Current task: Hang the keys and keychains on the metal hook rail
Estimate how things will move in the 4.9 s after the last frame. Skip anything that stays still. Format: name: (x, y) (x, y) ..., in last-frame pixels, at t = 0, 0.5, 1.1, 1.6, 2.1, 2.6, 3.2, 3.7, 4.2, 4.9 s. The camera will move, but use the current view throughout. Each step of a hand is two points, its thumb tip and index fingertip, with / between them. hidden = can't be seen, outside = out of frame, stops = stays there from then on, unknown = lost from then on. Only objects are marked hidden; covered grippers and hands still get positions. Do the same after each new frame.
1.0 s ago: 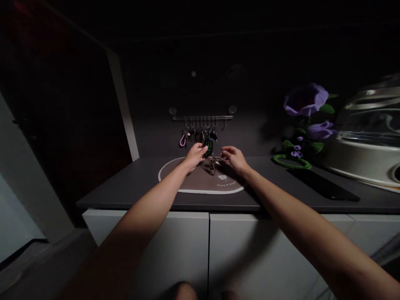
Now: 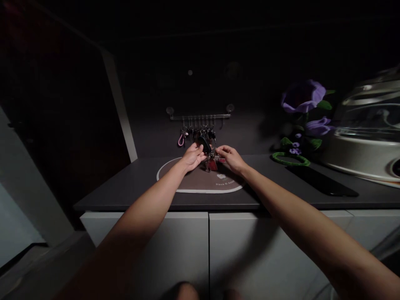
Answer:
black car key fob with keys and red tag: (208, 153) (214, 154) (214, 163) (212, 160) (218, 149) (221, 136) stops
left hand: (205, 144)/(205, 142) (203, 155)/(205, 144) (216, 149)/(214, 149) (213, 146)/(211, 148) (207, 144)/(206, 145) (206, 147)/(207, 151) (203, 147)/(205, 150) (205, 146)/(205, 150) (206, 148)/(206, 152) (209, 155)/(208, 156)
right hand: (216, 149)/(216, 152) (223, 142)/(224, 146) (217, 145)/(217, 149) (215, 146)/(215, 148) (219, 135)/(221, 139) (220, 121)/(222, 127) (219, 121)/(218, 125) (219, 123)/(219, 128) (219, 129)/(219, 129) (221, 160)/(221, 158)

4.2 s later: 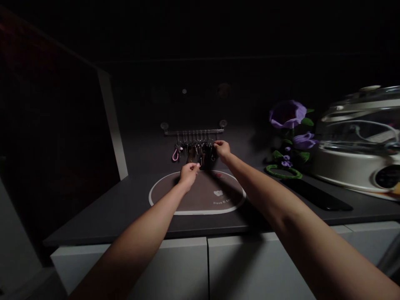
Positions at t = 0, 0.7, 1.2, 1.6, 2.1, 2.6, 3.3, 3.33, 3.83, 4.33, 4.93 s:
keys with small red tag: (219, 175) (219, 175) (214, 177) (212, 181) (207, 180) (206, 176) (211, 167) (211, 167) (223, 146) (221, 146) (218, 146)
left hand: (201, 163)/(200, 167) (204, 170)/(203, 171) (203, 172)/(203, 173) (203, 172)/(204, 172) (205, 170)/(205, 170) (205, 167)/(204, 167) (206, 168)/(206, 167) (206, 168)/(205, 168) (202, 169)/(203, 173) stops
right hand: (213, 144)/(212, 143) (216, 175)/(216, 173) (213, 176)/(210, 175) (211, 176)/(211, 177) (206, 173)/(207, 169) (206, 166)/(207, 165) (210, 162)/(212, 162) (211, 160)/(213, 161) (221, 139)/(223, 143) (220, 140)/(220, 139) unknown

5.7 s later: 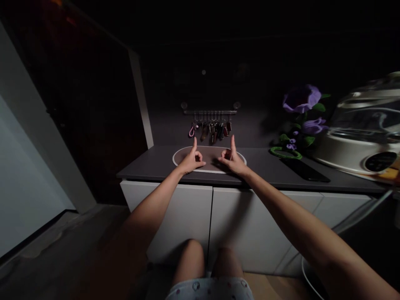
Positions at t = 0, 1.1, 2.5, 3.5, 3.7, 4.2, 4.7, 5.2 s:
black car key fob with keys and red tag: (226, 130) (223, 130) (222, 135) (226, 153) stops
keys with small red tag: (229, 127) (228, 125) hidden hidden hidden hidden hidden (230, 153)
pink loop keychain: (193, 130) (202, 131) (206, 132) (192, 152) stops
bunch of assorted keys with brown tag: (211, 131) (213, 131) (213, 139) (204, 155) stops
left hand: (205, 163)/(196, 138) (206, 123)/(199, 121) (204, 122)/(208, 125) (201, 123)/(195, 139) (189, 134)/(189, 151) (187, 138)/(187, 154) (199, 132)/(197, 137) (196, 149)/(196, 150)
right hand: (219, 159)/(233, 136) (220, 124)/(228, 122) (220, 126)/(216, 131) (215, 126)/(214, 143) (223, 136)/(222, 152) (224, 139)/(224, 155) (209, 128)/(207, 137) (202, 147)/(201, 146)

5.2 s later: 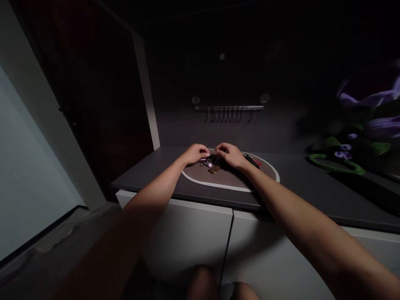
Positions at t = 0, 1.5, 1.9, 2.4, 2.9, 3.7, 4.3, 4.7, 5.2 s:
pink loop keychain: (206, 162) (209, 154) (212, 151) (208, 157) (207, 159) (202, 131) (202, 127) (206, 129) (204, 131)
left hand: (210, 155)/(210, 156) (207, 143)/(211, 143) (207, 143)/(210, 142) (211, 143)/(211, 144) (209, 141)/(209, 145) (195, 138)/(197, 142) (193, 138)/(196, 142) (194, 139)/(196, 142) (198, 143)/(201, 144)
right hand: (217, 152)/(216, 152) (212, 147)/(210, 147) (215, 145)/(215, 146) (216, 142)/(217, 143) (212, 147)/(213, 148) (208, 117)/(211, 123) (210, 117)/(209, 119) (209, 124)/(209, 123) (213, 137)/(214, 134)

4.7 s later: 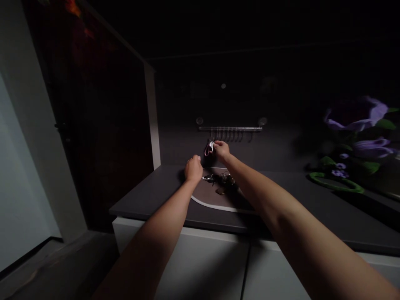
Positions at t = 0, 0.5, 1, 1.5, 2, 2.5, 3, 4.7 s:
dark key on a ring: hidden hidden hidden (211, 179) (214, 172) (215, 172) (217, 172) (216, 145)
left hand: (198, 158)/(201, 161) (203, 162)/(205, 163) (211, 174)/(212, 174) (210, 173)/(210, 173) (212, 168)/(213, 169) (214, 166)/(214, 167) (215, 166)/(215, 166) (210, 166)/(210, 170)
right hand: (211, 143)/(212, 142) (217, 156)/(218, 153) (222, 174)/(218, 173) (220, 176)/(217, 176) (217, 174)/(216, 173) (217, 168)/(217, 169) (218, 166)/(218, 167) (217, 138)/(216, 138)

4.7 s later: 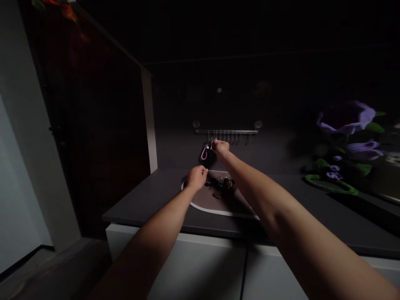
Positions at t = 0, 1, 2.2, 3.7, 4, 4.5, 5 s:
black-headed keys on a ring: hidden hidden (213, 183) (212, 172) (213, 173) (215, 174) (219, 172)
left hand: (207, 169)/(207, 173) (206, 170)/(207, 173) (208, 180)/(208, 182) (213, 169)/(209, 170) (213, 168)/(210, 169) (216, 170)/(212, 169) (216, 171)/(214, 169)
right hand: (214, 141)/(213, 141) (214, 147)/(217, 149) (220, 179)/(215, 178) (218, 173)/(215, 168) (216, 175)/(215, 170) (217, 172)/(217, 172) (221, 166)/(221, 167)

